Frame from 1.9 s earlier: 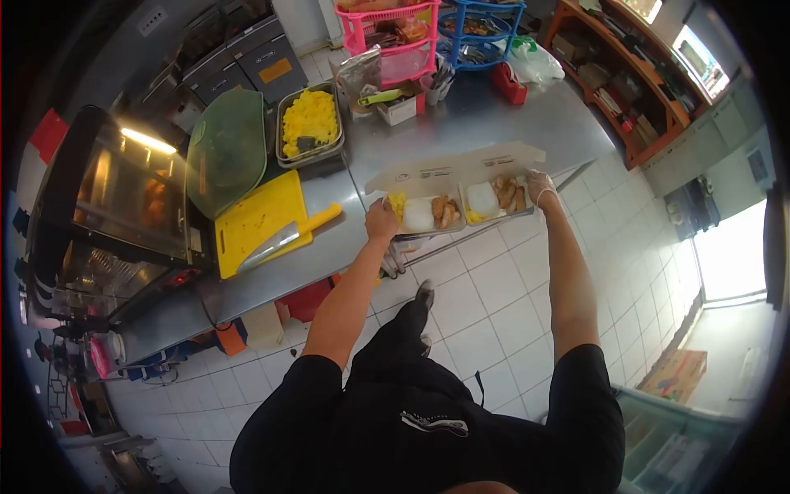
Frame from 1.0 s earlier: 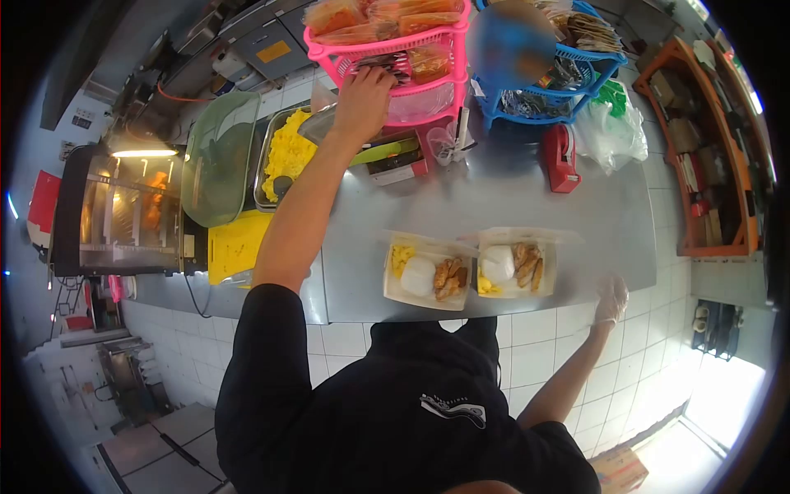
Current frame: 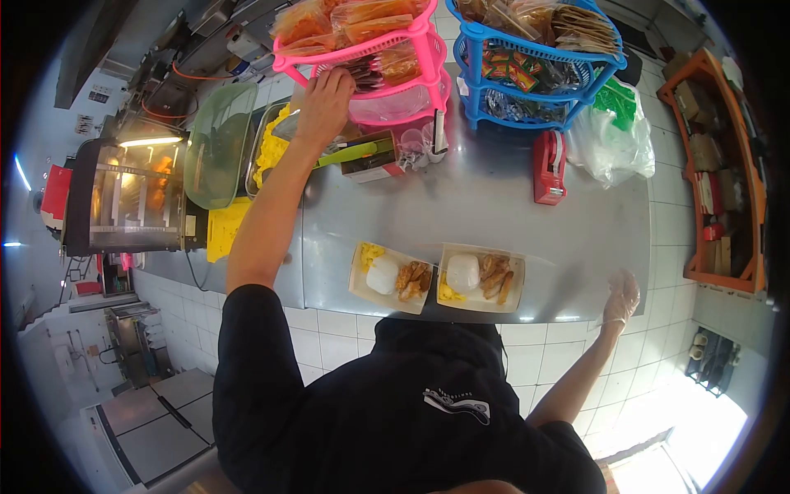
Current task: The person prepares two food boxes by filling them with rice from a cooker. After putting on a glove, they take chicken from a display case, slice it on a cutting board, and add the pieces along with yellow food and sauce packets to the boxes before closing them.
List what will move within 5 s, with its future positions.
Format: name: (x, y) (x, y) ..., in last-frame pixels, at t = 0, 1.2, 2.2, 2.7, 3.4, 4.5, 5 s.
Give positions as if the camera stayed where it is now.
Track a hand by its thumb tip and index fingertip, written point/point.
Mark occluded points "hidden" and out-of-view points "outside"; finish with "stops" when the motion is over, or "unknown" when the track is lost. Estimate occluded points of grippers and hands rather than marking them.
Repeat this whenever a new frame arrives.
orange Mang Katsu food box: (391, 275) (395, 272) (390, 286) (390, 286) (390, 286) (384, 263) (378, 263)
orange Mang Katsu food box: (480, 278) (480, 278) (480, 278) (480, 278) (480, 278) (480, 278) (504, 267)
dark sauce packet: hidden (367, 263) hidden hidden (359, 284) stops
small silvery condiment packet: hidden hidden hidden hidden (539, 154) (494, 287) hidden
left hand: (349, 88)/(348, 82) (365, 267)/(365, 256) (529, 103)/(540, 83) (545, 112)/(548, 106) (532, 159)/(552, 155) (365, 255)/(371, 239) (494, 306)/(495, 276)
right hand: (619, 269)/(619, 264) (484, 303)/(489, 292) (621, 275)/(618, 269) (622, 269)/(619, 264) (596, 236)/(607, 223) (551, 240)/(546, 227) (503, 298)/(511, 285)

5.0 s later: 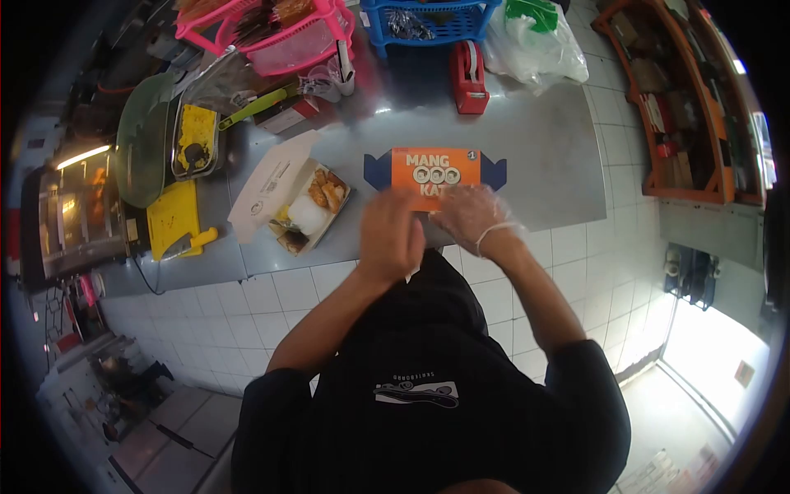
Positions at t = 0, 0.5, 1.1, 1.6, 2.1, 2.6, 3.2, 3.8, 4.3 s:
orange Mang Katsu food box: (304, 204) (304, 204) (304, 204) (304, 204) (304, 204) (305, 207) (316, 214) (305, 204) (306, 201)
orange Mang Katsu food box: (434, 178) (437, 180) (441, 196) (437, 199) (439, 195) (402, 196) stops
left hand: (429, 216)/(422, 183) (408, 167)/(395, 160) (400, 188)/(395, 183) (432, 225)/(437, 180) (414, 215)/(423, 176) (328, 243)/(325, 215) (284, 243)/(277, 235) (249, 229)/(244, 207) (260, 229)/(242, 216)
right hand: (439, 209)/(447, 195) (463, 170)/(476, 154) (474, 185)/(479, 181) (455, 219)/(442, 180) (458, 221)/(444, 187) (358, 175)/(357, 143) (312, 204)/(315, 168) (308, 193)/(328, 186) (308, 193)/(330, 185)

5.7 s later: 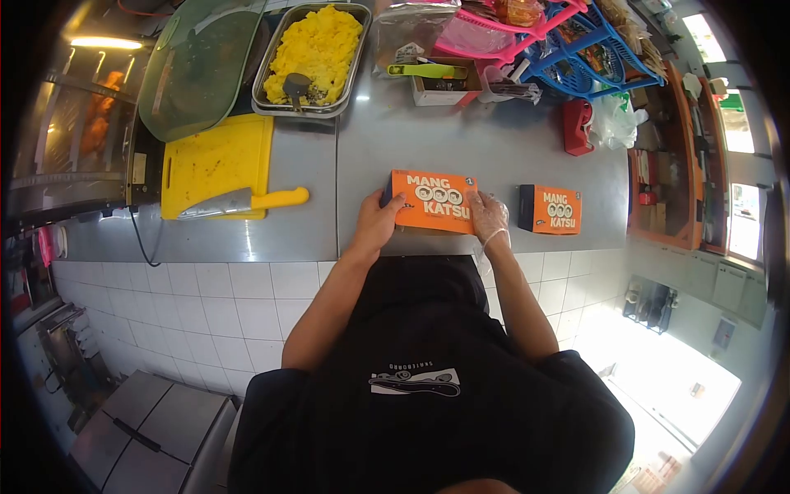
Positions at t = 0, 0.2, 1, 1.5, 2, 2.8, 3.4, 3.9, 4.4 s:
left hand: (402, 188)/(406, 192) (402, 192)/(398, 193) (389, 193)/(388, 187) (388, 192)/(386, 188) (374, 198)/(357, 177) (405, 212)/(391, 188) (420, 237)/(432, 199) (408, 233)/(425, 197) (442, 228)/(455, 175)
right hand: (469, 187)/(470, 194) (471, 185)/(470, 192) (474, 178)/(473, 190) (472, 177)/(471, 190) (469, 186)/(471, 187) (466, 189)/(468, 176) (450, 226)/(433, 200) (451, 235)/(445, 205) (455, 231)/(446, 213)

